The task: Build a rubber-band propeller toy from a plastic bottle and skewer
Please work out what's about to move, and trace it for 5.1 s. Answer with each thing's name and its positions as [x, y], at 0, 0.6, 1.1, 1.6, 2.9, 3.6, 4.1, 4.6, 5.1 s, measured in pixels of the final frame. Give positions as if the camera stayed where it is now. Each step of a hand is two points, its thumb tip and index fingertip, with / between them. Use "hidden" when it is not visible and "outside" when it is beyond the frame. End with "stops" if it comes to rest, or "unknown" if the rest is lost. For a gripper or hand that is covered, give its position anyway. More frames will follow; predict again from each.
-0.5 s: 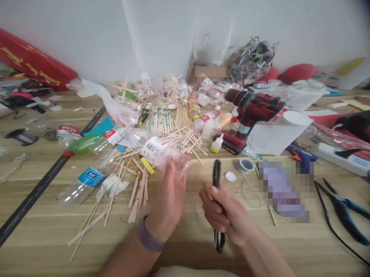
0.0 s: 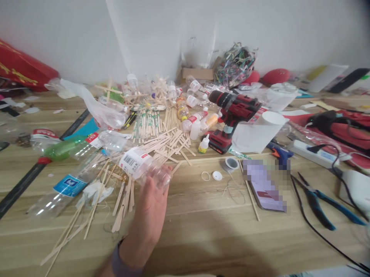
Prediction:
clear plastic bottle with red and white label: [143, 166] [146, 166] [147, 165] [147, 165] [162, 188] [167, 186] [155, 170] [146, 165] [137, 161]
black scissors: [206, 198] [213, 189] [192, 191] [185, 205] [185, 189] [193, 201] [199, 199] [228, 194] [225, 178]
white bottle cap: [217, 175] [217, 175] [217, 175] [217, 175] [217, 175] [217, 175] [217, 175] [217, 175] [202, 182]
left hand: [151, 172]/[159, 165] [147, 168]/[161, 163] [152, 167]/[167, 164] [156, 174]/[167, 164] [170, 191]/[159, 173] [169, 200]/[157, 170] [160, 184]/[143, 163] unknown

